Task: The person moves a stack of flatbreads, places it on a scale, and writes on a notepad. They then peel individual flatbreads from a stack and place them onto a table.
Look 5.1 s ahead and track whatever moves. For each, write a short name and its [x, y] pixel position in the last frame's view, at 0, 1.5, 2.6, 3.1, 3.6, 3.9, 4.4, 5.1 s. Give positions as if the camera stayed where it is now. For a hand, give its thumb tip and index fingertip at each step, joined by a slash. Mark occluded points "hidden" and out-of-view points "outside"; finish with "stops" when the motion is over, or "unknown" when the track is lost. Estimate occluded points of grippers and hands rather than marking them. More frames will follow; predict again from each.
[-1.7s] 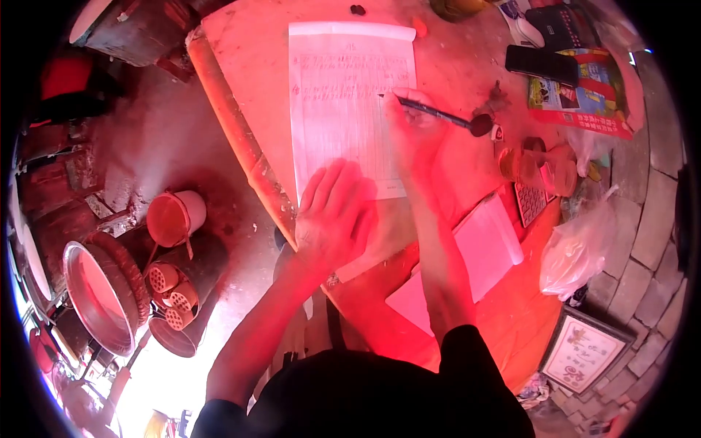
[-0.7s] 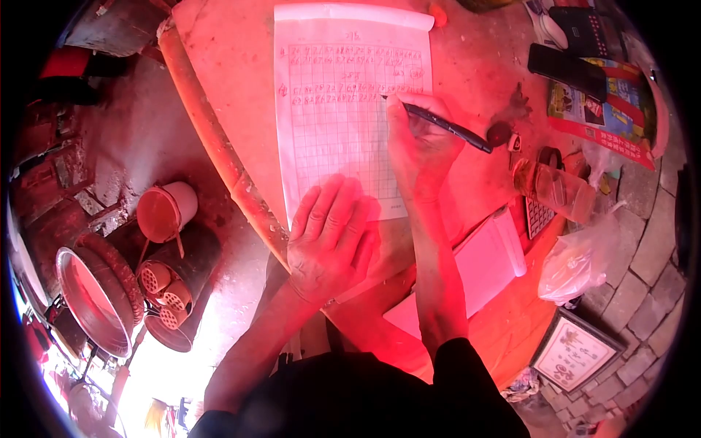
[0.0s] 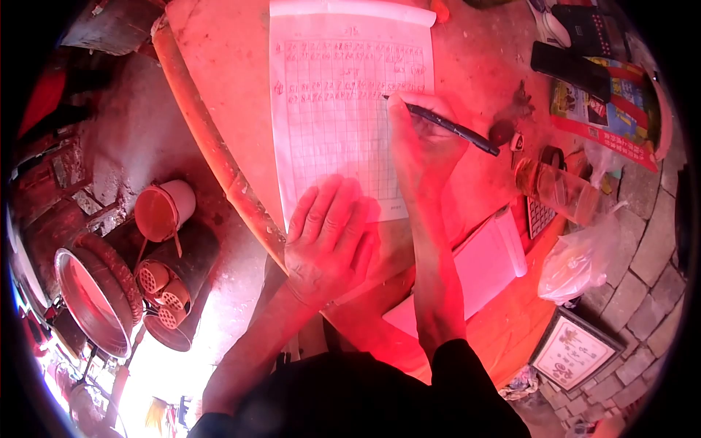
thin round flatbread: hidden [452, 413] [452, 413] [452, 413] [450, 417] [452, 421] [457, 428] [433, 437]
left hand: [363, 235]/[362, 201] [330, 193]/[331, 163] [425, 418]/[427, 414] [439, 429]/[442, 425] [436, 429]/[441, 430] [443, 429]/[443, 431] [461, 412]/[462, 406] [459, 421]/[459, 419]
right hand: [394, 102]/[402, 98] [348, 401]/[361, 393] outside/[413, 436] [425, 428]/[425, 425] [440, 436]/[438, 432] [436, 437]/outside outside [450, 426]/[455, 421]

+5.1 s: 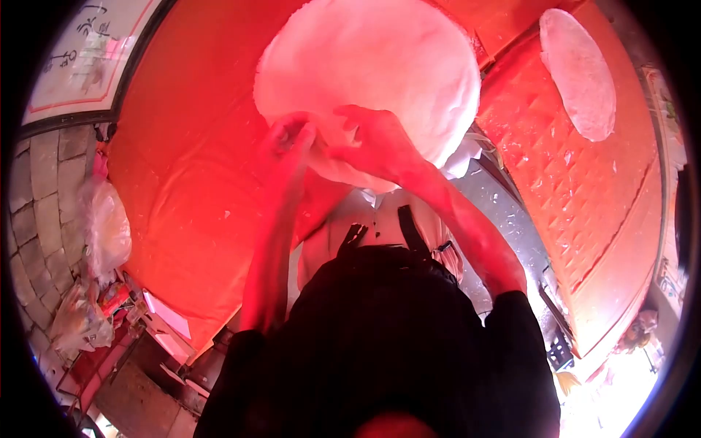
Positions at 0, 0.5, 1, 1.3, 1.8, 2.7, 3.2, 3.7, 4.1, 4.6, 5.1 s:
thin round flatbread: [367, 88] [367, 97] [441, 48] [579, 104] [557, 111] stops
thin round flatbread: hidden hidden [343, 114] [343, 114] [374, 93] [584, 145] [586, 166] stops
thin round flatbread: hidden hidden hidden hidden hidden [383, 87] [403, 85] [584, 104] [616, 129] stops
left hand: [308, 130]/[309, 121] [300, 146]/[301, 134] [304, 142]/[304, 128] [309, 145]/[308, 130] [312, 142]/[308, 130] [300, 124]/[314, 116] [292, 117]/[305, 111] [287, 119]/[290, 117] [296, 121]/[296, 112] [318, 110]/[320, 99] [323, 107]/[324, 95]
right hand: [340, 152]/[346, 113] [347, 150]/[346, 144] [505, 71]/[498, 67] [618, 140]/[620, 134] [375, 130]/[365, 124] [617, 208]/[619, 211] [350, 146]/[364, 134] [623, 155]/[619, 153] [476, 118]/[481, 102] [345, 138]/[347, 126] [322, 144]/[330, 129]

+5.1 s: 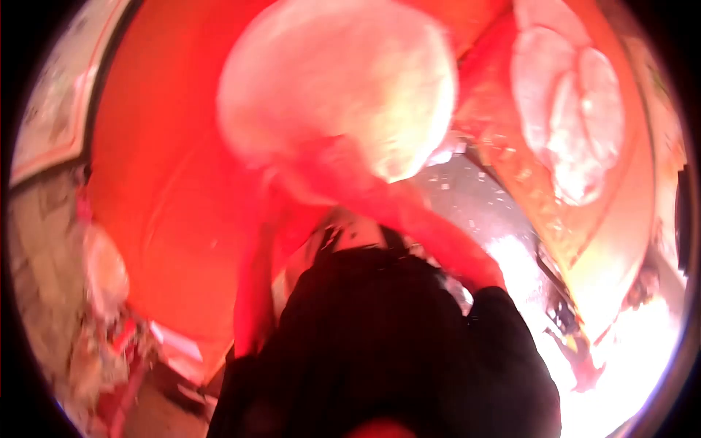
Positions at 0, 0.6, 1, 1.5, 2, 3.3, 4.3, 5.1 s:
thin round flatbread: [337, 99] [523, 9] [525, 22] [525, 22] [525, 22] [525, 22] [525, 22] hidden
thin round flatbread: hidden [346, 88] [335, 67] [333, 104] [340, 87] [598, 98] stops
thin round flatbread: hidden hidden hidden hidden hidden [346, 80] outside hidden
thin round flatbread: hidden hidden hidden hidden hidden hidden [347, 81] outside
left hand: [282, 136]/[282, 120] [272, 136]/[272, 121] [263, 147]/[263, 130] [262, 150]/[261, 133] [276, 143]/[274, 126] [276, 149]/[272, 131] [285, 147]/[280, 131] [297, 145]/[291, 124]
right hand: [290, 171]/[296, 152] [603, 40]/[604, 47] [319, 149]/[317, 123] [303, 154]/[305, 143] [299, 156]/[309, 155] [316, 135]/[318, 136] [568, 17]/[567, 15] outside

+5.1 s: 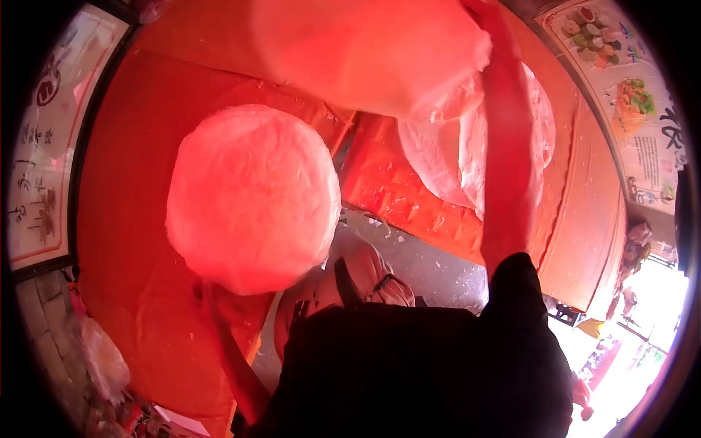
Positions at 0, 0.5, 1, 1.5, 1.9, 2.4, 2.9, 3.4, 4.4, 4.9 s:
thin round flatbread: [367, 49] [419, 77] [403, 96] [406, 89] stops
thin round flatbread: [253, 198] [253, 198] [253, 198] [256, 204] [257, 208] [256, 212] [257, 203] [429, 147] [471, 185] [471, 185]
thin round flatbread: hidden hidden hidden hidden hidden hidden hidden [251, 212] [243, 219] [252, 180]
left hand: [219, 262]/[214, 245] [235, 249]/[229, 227] [193, 283]/[187, 268] [196, 283]/[190, 267] [195, 278]/[190, 261] [196, 279]/[190, 262] [199, 273]/[193, 255] [199, 272]/[194, 255] [207, 271]/[199, 256] [213, 260]/[206, 245]
right hand: [440, 6]/[433, 0] [489, 93]/[484, 85] [388, 168]/[392, 147] [231, 272]/[227, 261] [229, 264]/[232, 259] [231, 270]/[234, 264] [240, 233]/[241, 233] [514, 185]/[508, 184] [233, 266]/[233, 257] [251, 210]/[251, 206]

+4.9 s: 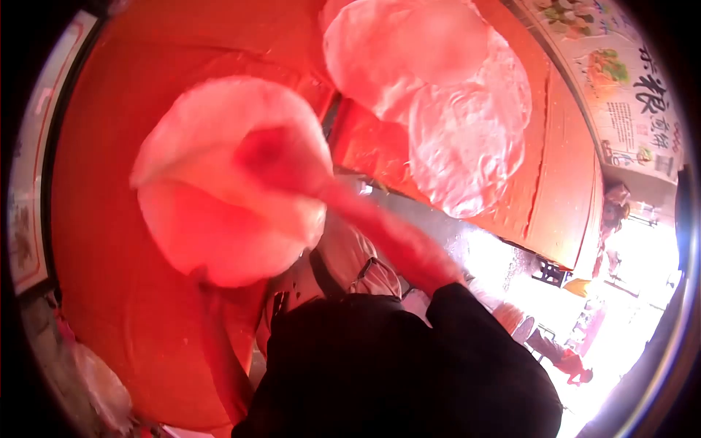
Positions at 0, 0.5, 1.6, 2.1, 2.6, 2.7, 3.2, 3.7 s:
thin round flatbread: [235, 153] [488, 15] hidden hidden hidden hidden hidden hidden
thin round flatbread: [214, 239] [214, 239] [223, 193] [227, 201] [228, 203] [228, 204] [364, 84] [499, 149]
left hand: [201, 246]/[191, 231] [212, 236]/[202, 223] [202, 270]/[190, 255] [201, 273]/[188, 257] [205, 268]/[191, 253] [206, 267]/[193, 253] [210, 258]/[197, 244] [220, 254]/[205, 242]
right hand: [243, 180]/[241, 176] [525, 60]/[523, 59] [225, 252]/[227, 247] [229, 254]/[239, 240] [223, 242]/[238, 238] [220, 244]/[229, 243] [457, 60]/[446, 59] [520, 192]/[515, 197]

